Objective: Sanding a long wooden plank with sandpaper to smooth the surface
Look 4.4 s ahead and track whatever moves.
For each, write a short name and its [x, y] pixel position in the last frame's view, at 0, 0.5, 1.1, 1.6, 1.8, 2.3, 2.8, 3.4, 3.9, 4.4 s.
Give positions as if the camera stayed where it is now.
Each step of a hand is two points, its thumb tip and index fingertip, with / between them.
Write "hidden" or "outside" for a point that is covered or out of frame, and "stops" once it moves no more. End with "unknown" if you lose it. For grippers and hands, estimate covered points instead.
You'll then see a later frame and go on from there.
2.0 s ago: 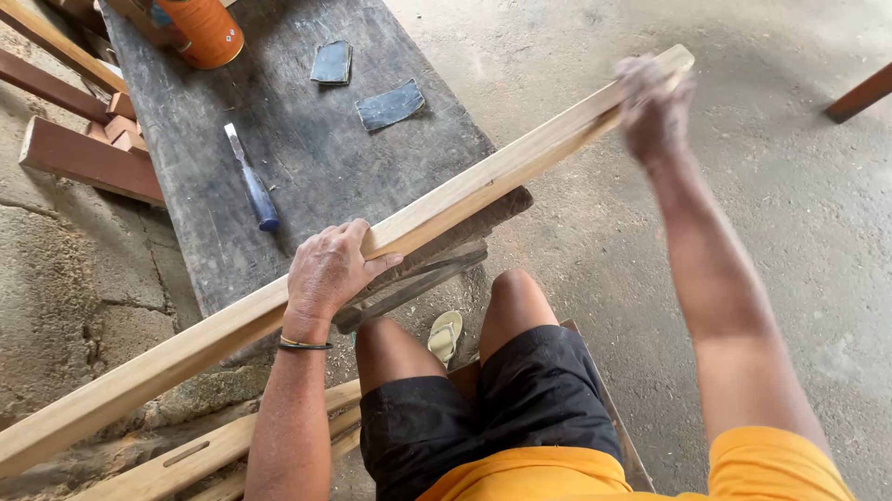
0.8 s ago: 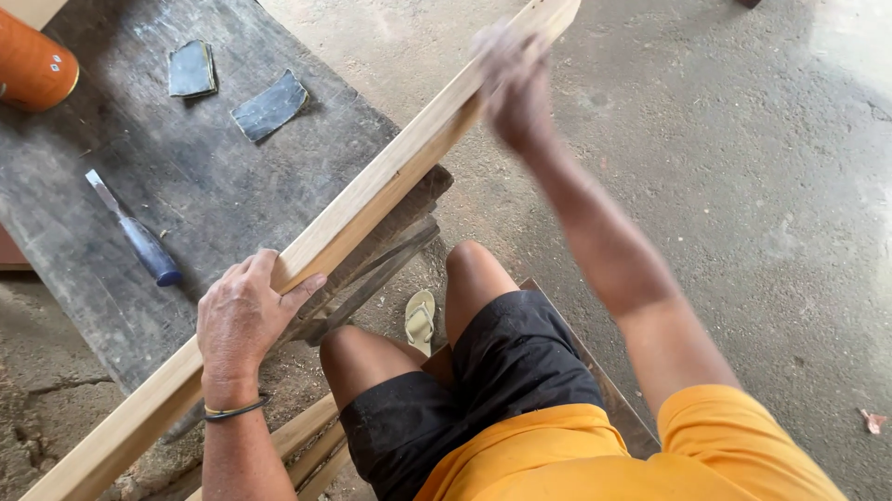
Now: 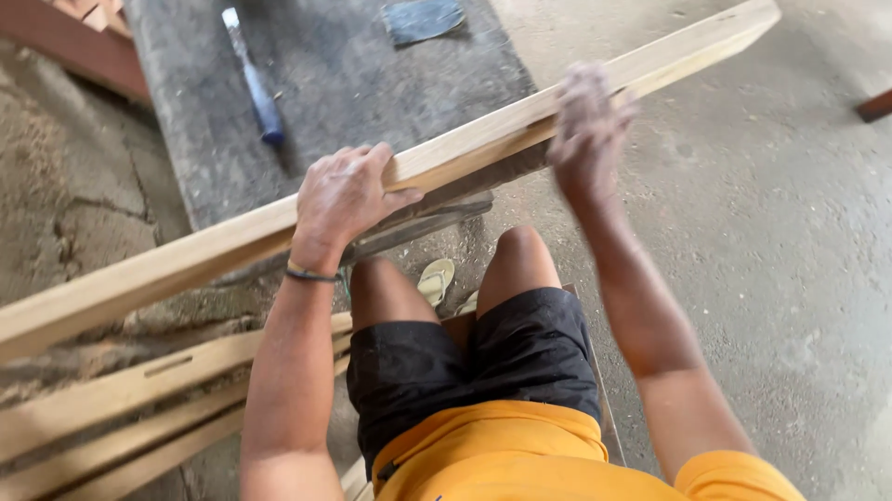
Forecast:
long wooden plank: [393, 174] [340, 200] [335, 202] [335, 204] [336, 205] [380, 174] [393, 178] [397, 172] [390, 170] [390, 174]
small folded sandpaper: [577, 88] [657, 48] [494, 123] [486, 126] [394, 175] [426, 149] outside outside [426, 139] outside
right hand: [574, 115]/[563, 80] [661, 67]/[653, 49] [493, 146]/[484, 135] [493, 150]/[477, 137] [409, 196]/[388, 182] [427, 181]/[413, 159] outside/[771, 6] [763, 17]/outside [426, 169]/[412, 140] outside

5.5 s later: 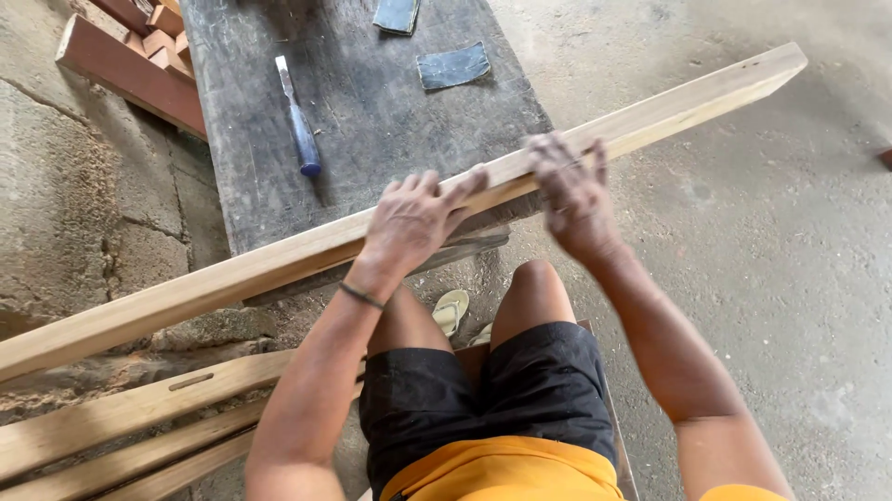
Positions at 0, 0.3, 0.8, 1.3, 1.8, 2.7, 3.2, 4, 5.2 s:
long wooden plank: [374, 230] [380, 229] [395, 220] [399, 219] [401, 214] [400, 217] [401, 216] [390, 222] [402, 214]
small folded sandpaper: [539, 150] [697, 67] [530, 150] [732, 82] [741, 82] [636, 119] [701, 83] [659, 91] [743, 65]
left hand: [471, 211]/[479, 174] [457, 210]/[457, 174] [464, 230]/[437, 177] [464, 233]/[432, 188] [466, 233]/[436, 183] stops
right hand: [538, 180]/[527, 162] [701, 70]/[700, 78] [526, 172]/[517, 153] [734, 92]/[727, 74] [730, 108]/[713, 99] [637, 133]/[626, 122] [705, 75]/[687, 87] [671, 99]/[646, 99] [749, 65]/[738, 63]

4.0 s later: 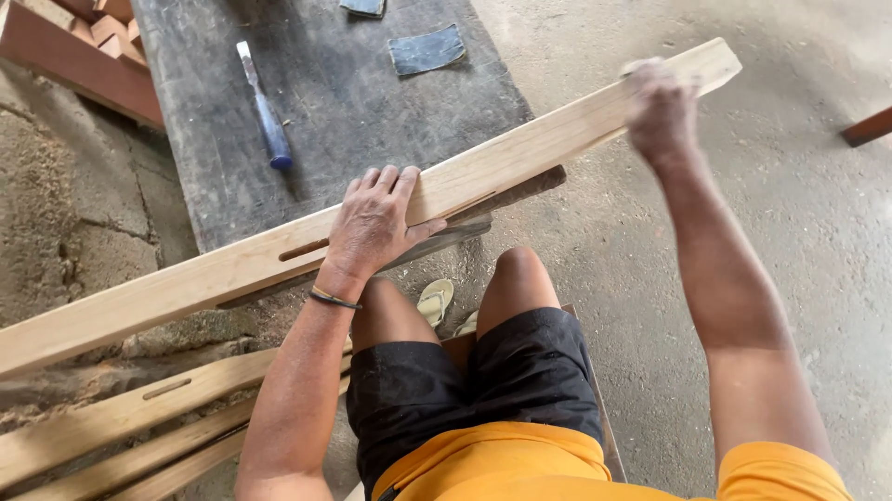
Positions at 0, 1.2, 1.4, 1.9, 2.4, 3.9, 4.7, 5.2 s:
small folded sandpaper: [638, 74] [720, 46] [672, 83] [720, 66] [693, 61] [476, 160] [618, 120] [667, 92]
left hand: [446, 225]/[413, 173] [450, 223]/[417, 173] [450, 223]/[416, 170] [449, 223]/[417, 173] [447, 221]/[414, 175] [438, 233]/[414, 176] [447, 225]/[413, 173] [592, 203]/[597, 133]
right hand: [651, 82]/[626, 82] [727, 46]/[716, 44] [680, 89]/[665, 78] [728, 68]/[715, 69] [710, 86]/[680, 67] [486, 189]/[464, 169] [633, 136]/[609, 117] [684, 111]/[660, 87]

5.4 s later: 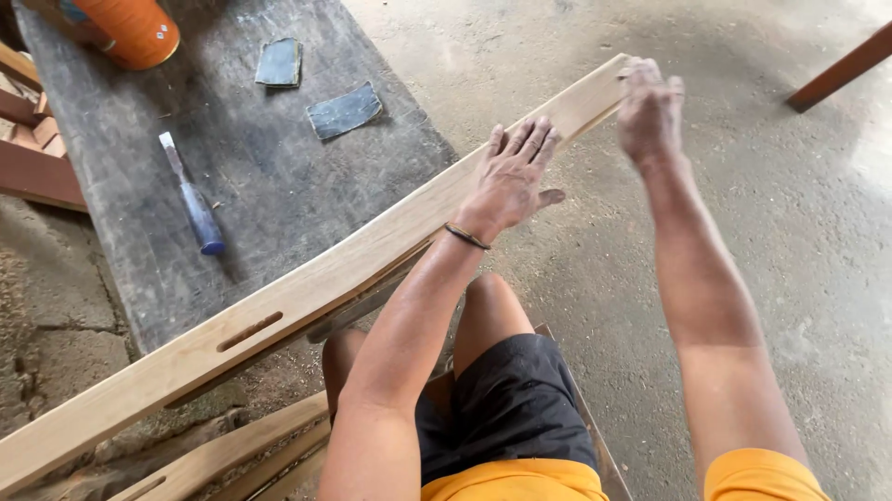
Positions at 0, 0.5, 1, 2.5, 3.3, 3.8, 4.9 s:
small folded sandpaper: [630, 71] [624, 53] [596, 71] [593, 69] [544, 103] [550, 97] [393, 202]
left hand: [565, 199]/[555, 132] [538, 213]/[517, 137] [552, 152]/[538, 109] [549, 155]/[535, 71] [543, 150]/[524, 63] [552, 151]/[534, 116] [409, 250]/[367, 172]
right hand: [637, 81]/[622, 66] [634, 65]/[616, 56] [602, 72]/[579, 89] [575, 99]/[571, 98] [526, 158]/[526, 158] [548, 112]/[539, 101] [387, 234]/[369, 213]

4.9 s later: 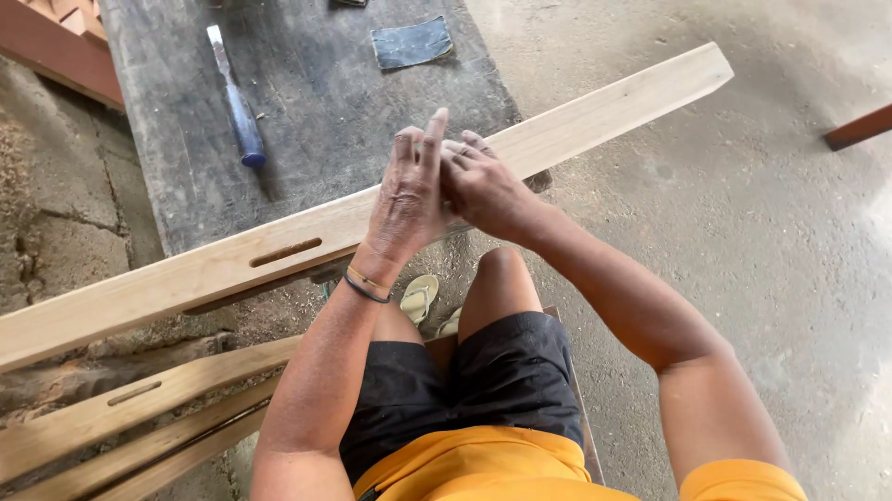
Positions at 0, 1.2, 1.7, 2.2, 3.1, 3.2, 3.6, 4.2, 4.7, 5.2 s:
long wooden plank: [348, 223] [366, 214] [359, 223] [358, 219] [310, 232] [307, 233] [316, 240] [302, 242] stops
small folded sandpaper: [453, 152] [577, 95] [614, 94] [628, 84] [416, 172] [480, 148] [423, 163] [440, 158] [392, 181] [397, 204]
left hand: [458, 205]/[441, 113] [547, 188]/[535, 116] [572, 159]/[555, 106] [486, 198]/[456, 144] [377, 241]/[339, 191] [369, 246]/[323, 200] [428, 227]/[379, 188] [372, 246]/[329, 203] stops
right hand: [439, 185]/[425, 159] [578, 121]/[560, 106] [623, 111]/[596, 108] [634, 105]/[613, 82] [430, 199]/[407, 188] [487, 171]/[469, 159] [430, 185]/[414, 184] [457, 181]/[435, 179] [408, 205]/[390, 205] [421, 224]/[384, 220]

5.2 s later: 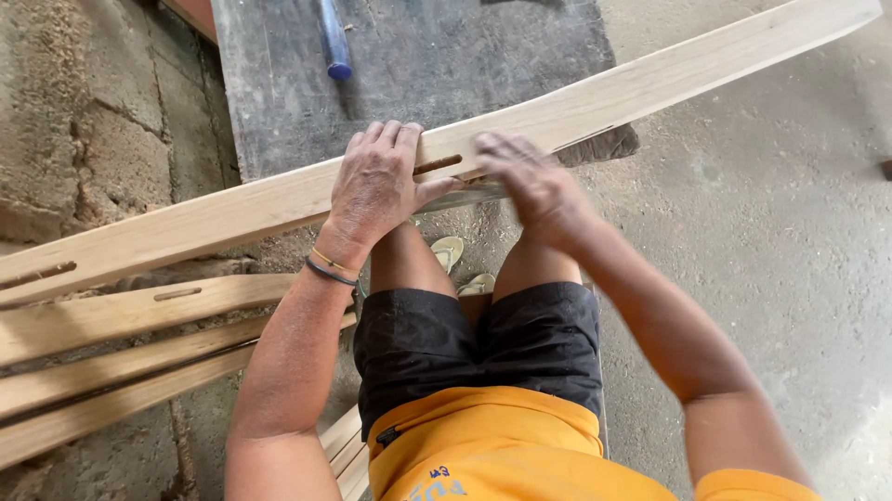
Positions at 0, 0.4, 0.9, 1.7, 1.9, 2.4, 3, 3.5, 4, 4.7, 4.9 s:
long wooden plank: [390, 170] [390, 170] [389, 169] [394, 164] [407, 165] [431, 163] [450, 144] [447, 138] [442, 145] [394, 167] [390, 171]
small folded sandpaper: [489, 146] [462, 157] [472, 147] [649, 67] [554, 102] [751, 40] outside outside outside [617, 70] [528, 102]
left hand: [457, 187]/[417, 136] [462, 189]/[419, 135] [460, 187]/[418, 134] [465, 182]/[419, 137] [537, 171]/[517, 102] [631, 139]/[625, 73] [614, 120]/[610, 63] [611, 115]/[620, 71] [611, 117]/[622, 74] [502, 164]/[501, 110] [478, 182]/[471, 127]
right hand: [508, 171]/[473, 160] [472, 194]/[452, 178] [477, 177]/[455, 168] [652, 83]/[644, 57] [560, 137]/[545, 113] [758, 68]/[733, 46] outside outside outside [616, 99]/[599, 83] [532, 136]/[512, 116]

